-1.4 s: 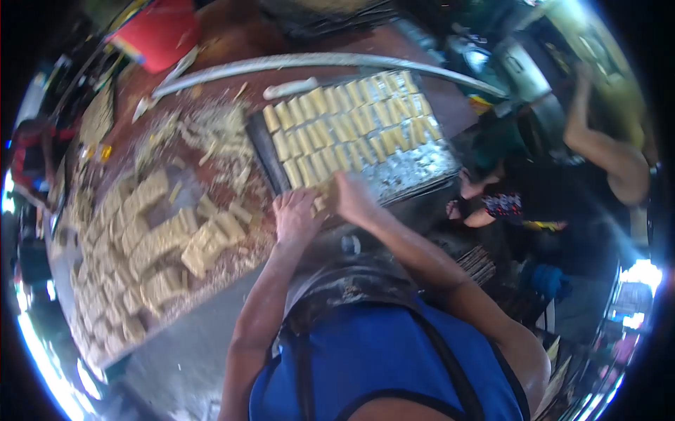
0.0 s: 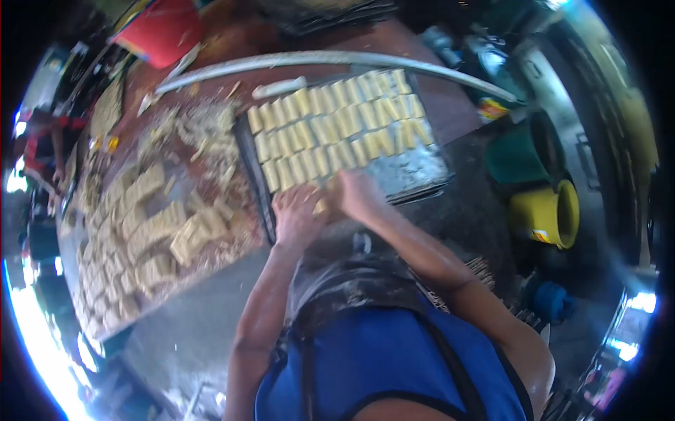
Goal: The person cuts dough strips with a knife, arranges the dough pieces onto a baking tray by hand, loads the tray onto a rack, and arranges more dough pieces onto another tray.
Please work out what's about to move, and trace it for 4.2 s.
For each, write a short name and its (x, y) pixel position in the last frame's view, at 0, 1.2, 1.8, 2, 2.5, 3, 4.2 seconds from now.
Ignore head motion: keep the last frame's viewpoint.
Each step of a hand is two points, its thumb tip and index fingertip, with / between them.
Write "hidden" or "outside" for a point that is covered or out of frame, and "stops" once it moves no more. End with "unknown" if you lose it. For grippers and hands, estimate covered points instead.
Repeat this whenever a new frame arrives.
bunch of dough pieces: (323, 201) (335, 192) (347, 188) (339, 190) (317, 195) stops
bunch of dough pieces: (209, 223) (209, 223) (209, 223) (209, 223) (209, 223) (209, 225) (383, 179)
left hand: (325, 213)/(320, 194) (340, 213)/(333, 190) (348, 208)/(344, 187) (334, 203)/(330, 185) (217, 240)/(202, 226) (202, 240)/(188, 217) (386, 196)/(382, 174)
right hand: (337, 192)/(341, 181) (348, 186)/(349, 179) (356, 184)/(361, 179) (356, 182)/(361, 178) (242, 219)/(244, 213) (207, 220)/(213, 210) (393, 172)/(397, 154)

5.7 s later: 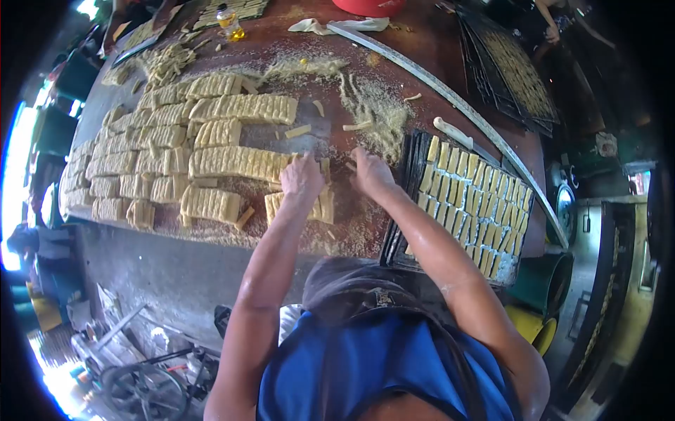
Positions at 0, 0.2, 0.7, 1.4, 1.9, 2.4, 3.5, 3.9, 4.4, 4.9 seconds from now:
baking tray with rows of dough pieces: (471, 205) (471, 205) (471, 205) (471, 205) (471, 205) (471, 205) (465, 236) (460, 265) (476, 373) outside
handful of loose dough pieces: (325, 168) (326, 164) (333, 161) (510, 267) (511, 270) (505, 270) hidden hidden hidden hidden
left hand: (320, 168)/(308, 157) (318, 176)/(310, 159) (329, 151)/(324, 137) (517, 263)/(511, 258) (499, 284)/(507, 278) (505, 266)/(510, 263) (411, 208)/(406, 200) (455, 220)/(454, 208) (499, 309)/(492, 313) (492, 383)/(486, 381)
right hand: (352, 170)/(356, 152) (330, 163)/(335, 159) (358, 175)/(359, 165) (508, 269)/(511, 263) (516, 273)/(517, 273) (501, 280)/(502, 278) (511, 300)/(507, 296) (471, 346)/(466, 342) outside outside

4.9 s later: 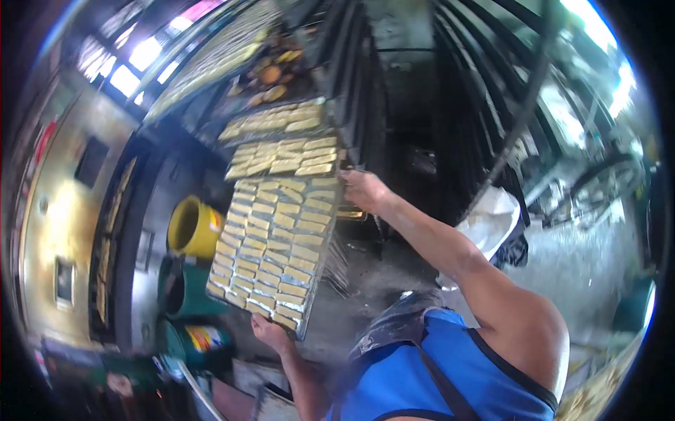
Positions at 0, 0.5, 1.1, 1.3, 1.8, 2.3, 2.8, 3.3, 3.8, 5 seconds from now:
baking tray with rows of dough pieces: (274, 247) (290, 208) (272, 190) (282, 182) (291, 175) (267, 171) (258, 176) (283, 147) hidden hidden
left hand: (255, 311)/(261, 305) (274, 251)/(276, 251) (300, 180)/(298, 178) (301, 163)/(314, 155) (250, 163)/(273, 150) (276, 135)/(295, 133) (270, 140)/(287, 140) (252, 115)/(267, 110) (272, 110)/(284, 109) (172, 77)/(140, 75)
right hand: (342, 170)/(332, 175) (358, 176)/(349, 179) (441, 189)/(430, 193) (435, 193)/(426, 198) (413, 195)/(408, 197) (405, 169)/(400, 174) (436, 173)/(430, 176) (429, 178)/(423, 180) (444, 174)/(438, 175) (426, 173)/(423, 173)

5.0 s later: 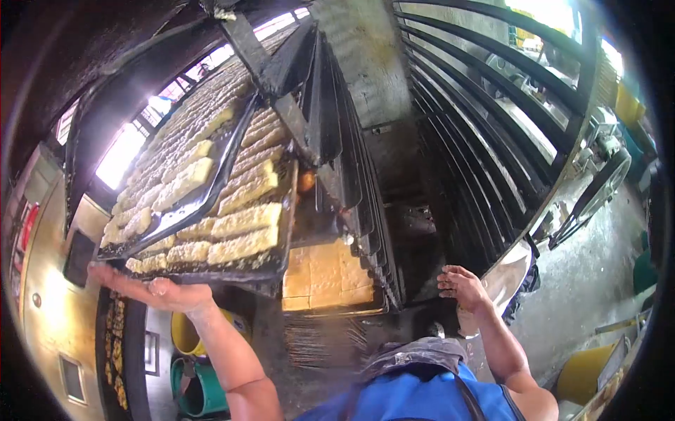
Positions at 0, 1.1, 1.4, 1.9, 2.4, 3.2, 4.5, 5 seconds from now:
left hand: (148, 286)/(96, 276) (363, 394)/(355, 389) outside outside outside outside outside outside
right hand: (451, 273)/(446, 269) (403, 311)/(397, 307) (365, 366)/(362, 365) outside outside outside outside outside

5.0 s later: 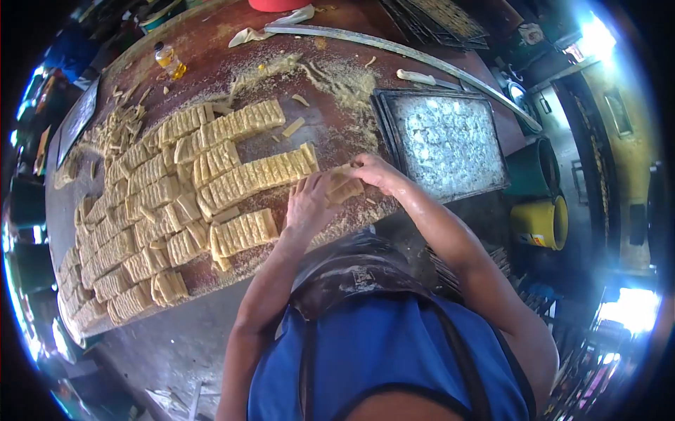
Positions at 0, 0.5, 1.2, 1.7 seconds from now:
bunch of dough slices: (345, 184) (376, 154) (401, 104) (416, 106)
left hand: (337, 209)/(328, 172) (343, 193)/(331, 172) (402, 117)/(399, 99) (414, 118)/(413, 101)
right hand: (341, 174)/(347, 170) (377, 145)/(369, 143) (402, 105)/(405, 95) (422, 102)/(421, 94)

